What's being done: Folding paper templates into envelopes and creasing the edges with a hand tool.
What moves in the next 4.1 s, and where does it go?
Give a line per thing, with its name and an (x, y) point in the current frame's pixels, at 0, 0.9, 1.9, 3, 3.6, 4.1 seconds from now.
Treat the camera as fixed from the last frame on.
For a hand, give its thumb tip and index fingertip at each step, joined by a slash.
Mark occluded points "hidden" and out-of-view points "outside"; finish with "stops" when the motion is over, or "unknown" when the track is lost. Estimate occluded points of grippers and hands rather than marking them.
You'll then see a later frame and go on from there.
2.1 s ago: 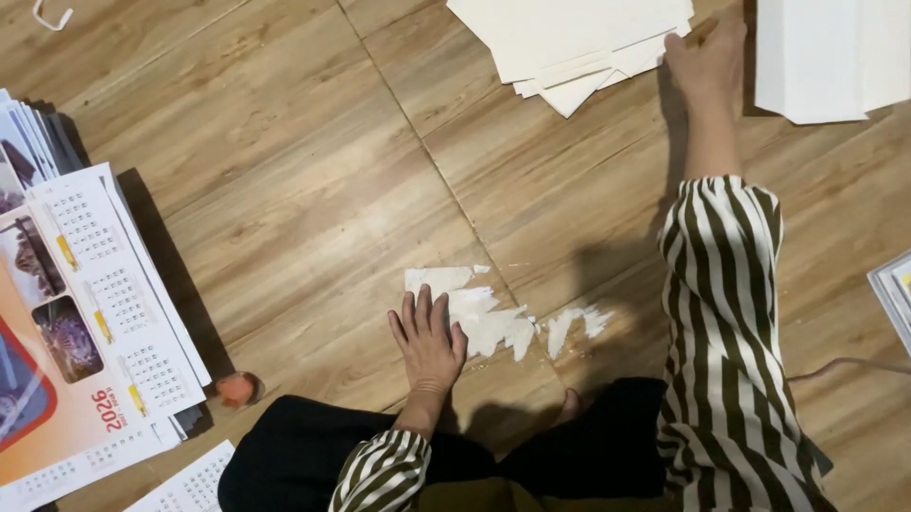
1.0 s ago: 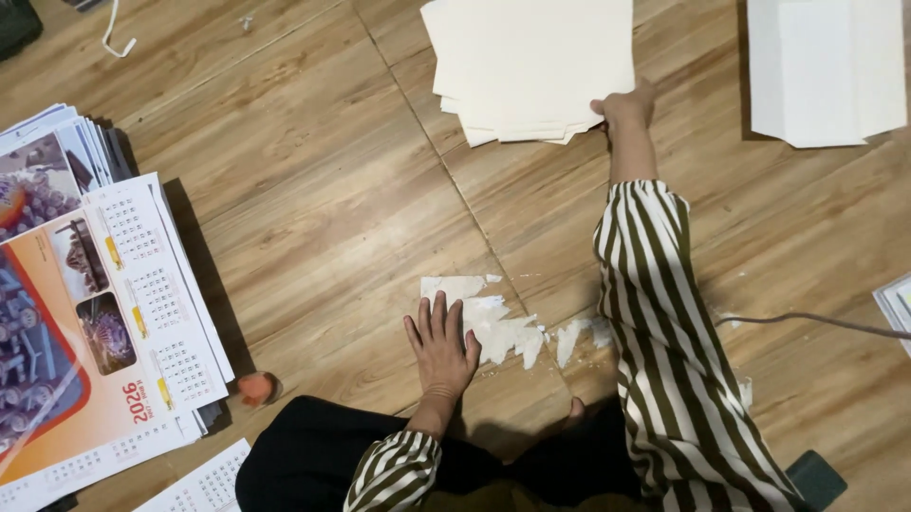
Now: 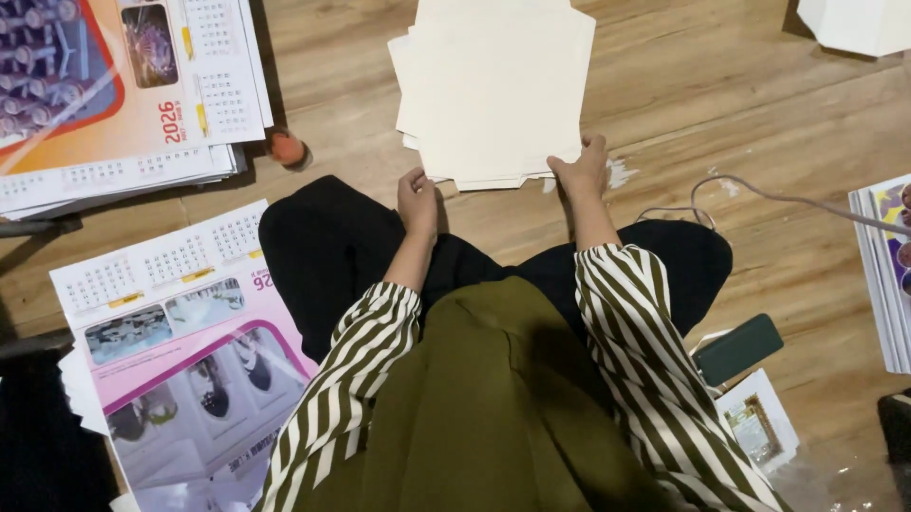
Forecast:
single cream envelope template: hidden (490, 96) (490, 96) (492, 78) (514, 82) (477, 119)
left hand: (430, 182)/(421, 171) (436, 185)/(421, 152) (457, 206)/(459, 171) (466, 206)/(464, 172) (452, 181)/(428, 163) (418, 164)/(416, 160)
right hand: (551, 159)/(586, 138) (551, 175)/(543, 151) (544, 162)/(556, 146) (571, 142)/(580, 140) (592, 143)/(599, 130) (562, 151)/(567, 144)

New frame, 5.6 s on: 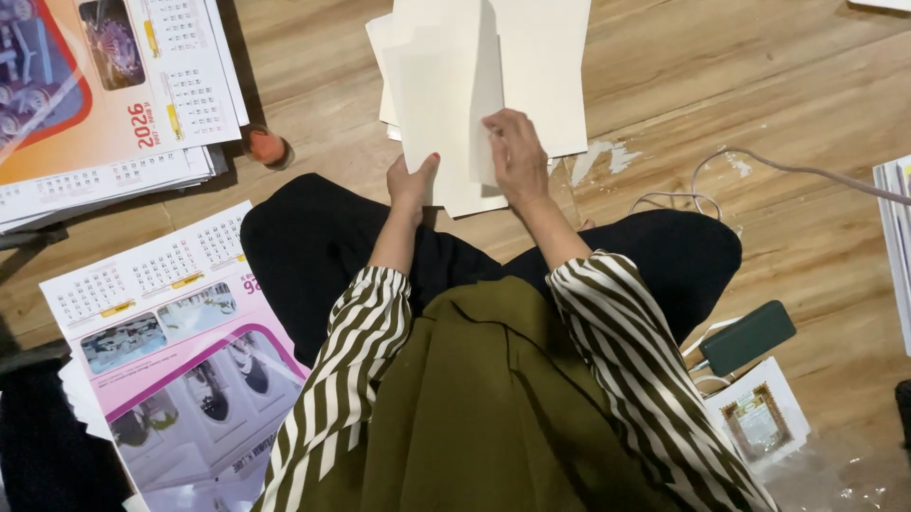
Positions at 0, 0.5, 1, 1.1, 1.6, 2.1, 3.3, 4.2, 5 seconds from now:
single cream envelope template: (450, 114) (480, 85) (492, 92) (490, 95) (494, 94) (491, 83) (482, 95) (483, 108) (473, 105)
left hand: (434, 158)/(419, 155) (430, 96)/(424, 66) (467, 136)/(455, 132) (460, 134)/(448, 131) (457, 154)/(445, 162) (482, 113)/(461, 130) (478, 118)/(463, 130) (475, 131)/(458, 137) (491, 155)/(502, 98)
right hand: (495, 134)/(484, 123) (467, 141)/(492, 70) (487, 124)/(511, 73) (489, 126)/(510, 74) (486, 125)/(535, 57) (497, 96)/(515, 43) (482, 86)/(501, 36) (499, 166)/(503, 109) (505, 158)/(553, 109)

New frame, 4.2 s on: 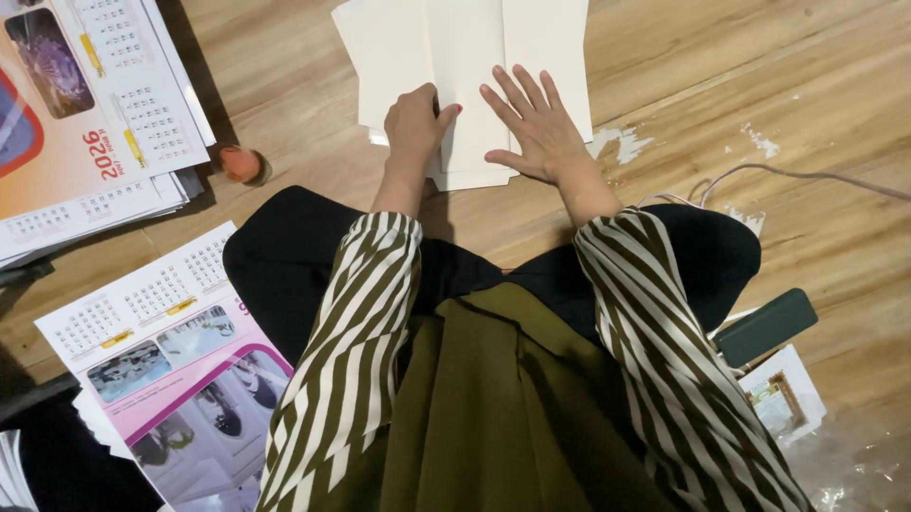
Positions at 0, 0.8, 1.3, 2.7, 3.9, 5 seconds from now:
stack of cream paper templates: (470, 71) (470, 71) (470, 71) (470, 71) (443, 64) (503, 38)
single cream envelope template: (461, 82) (451, 78) (446, 80) (431, 66) (435, 72) (454, 51)
left hand: (455, 109)/(437, 117) (475, 133)/(484, 66) (468, 127)/(482, 69) (449, 117)/(462, 69) (393, 128)/(344, 106) (448, 111)/(441, 116)
right hand: (482, 154)/(483, 86) (491, 137)/(542, 78) (498, 76)/(584, 21) (490, 140)/(559, 59) (535, 135)/(538, 142) (564, 108)/(591, 109)

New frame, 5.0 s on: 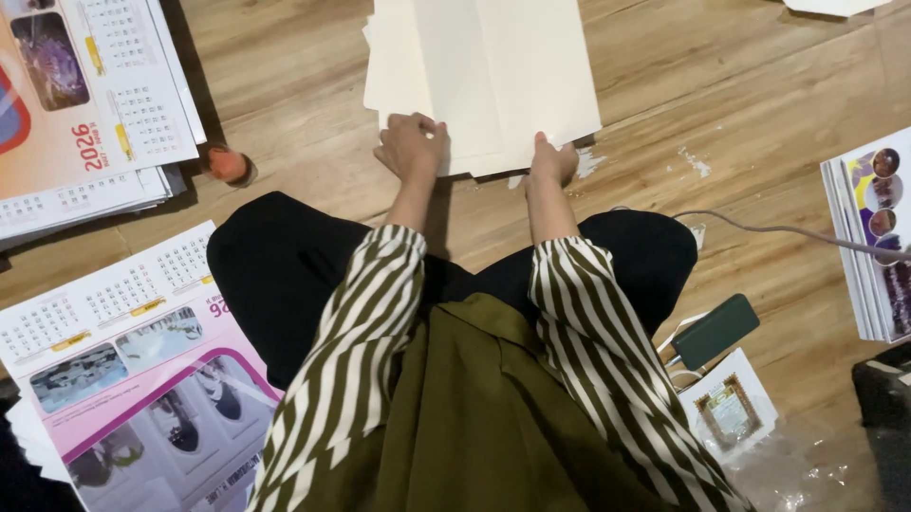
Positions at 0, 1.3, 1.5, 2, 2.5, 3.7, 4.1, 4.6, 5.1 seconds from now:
stack of cream paper templates: (487, 71) (632, 37) (668, 34) (646, 62) stops
single cream envelope template: (446, 78) (417, 110) (422, 106) (419, 112) (411, 117) (416, 129) (418, 121) stops
left hand: (440, 129)/(433, 134) (410, 160)/(400, 165) (419, 154)/(408, 165) (419, 162)/(407, 172) (413, 170)/(404, 183) (419, 184)/(412, 196) (411, 152)/(406, 163) stops
right hand: (538, 134)/(561, 137) (497, 72)/(492, 62) (531, 73)/(525, 61) (462, 144)/(470, 140) (467, 146)/(474, 144) (470, 92)/(480, 85) (469, 80)/(479, 77) (469, 66)/(480, 61) (467, 70)/(475, 74)

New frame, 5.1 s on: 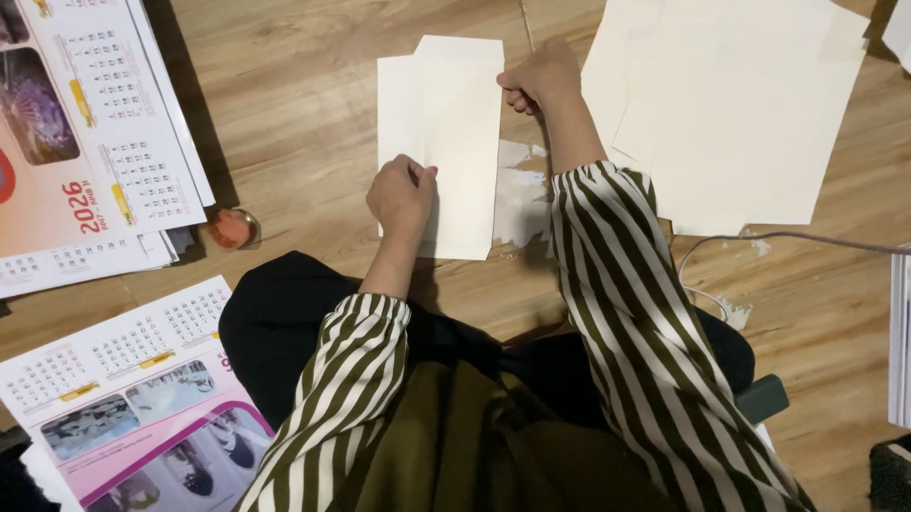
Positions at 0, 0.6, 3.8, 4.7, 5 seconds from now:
single cream envelope template: (441, 148) (433, 160) (399, 202) (399, 202) (371, 148)
small green creasing tool: hidden hidden outside (461, 205) (453, 218)
left hand: (428, 172)/(421, 185) (422, 167)/(417, 181) outside (449, 220)/(456, 181) (417, 216)/(420, 155)
right hand: (500, 81)/(511, 89) (492, 189)/(501, 193) (873, 224)/(894, 203) (467, 219)/(467, 199) (457, 227)/(454, 211)

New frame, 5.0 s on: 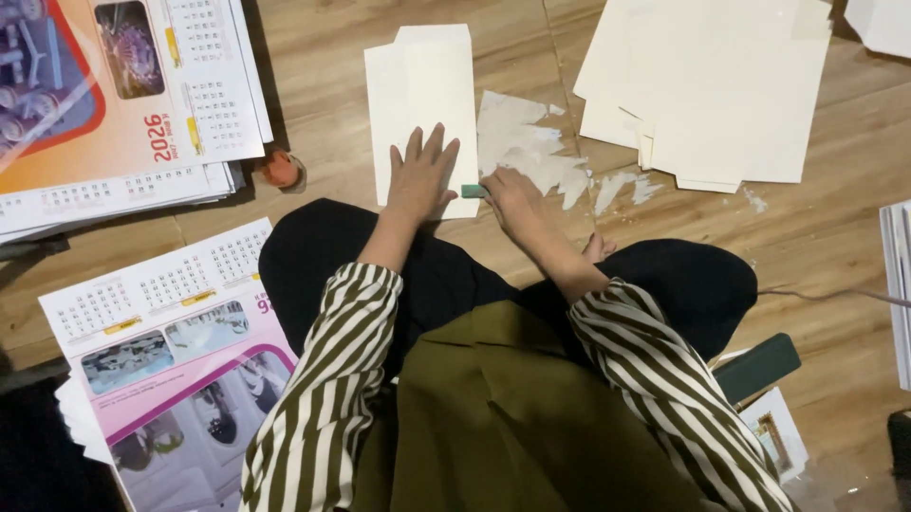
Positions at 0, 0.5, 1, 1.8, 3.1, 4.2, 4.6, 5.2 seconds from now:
single cream envelope template: (423, 121) (422, 111) (425, 116) (407, 105) (479, 158) (466, 138) stops
small green creasing tool: (481, 191) (477, 90) (475, 41) (565, 183) (608, 185) stops
left hand: (450, 193)/(456, 143) (453, 192)/(454, 136) (455, 197)/(450, 139) (436, 161)/(469, 144) (471, 164)/(455, 108) (450, 96)/(468, 120) (459, 108)/(455, 121) (454, 114)/(452, 125)
right hand: (484, 195)/(482, 184) (486, 104)/(487, 90) (485, 57)/(486, 44) (570, 189)/(575, 175) (521, 179)/(533, 167) (480, 191)/(488, 144) (474, 191)/(482, 148) (478, 185)/(483, 153)

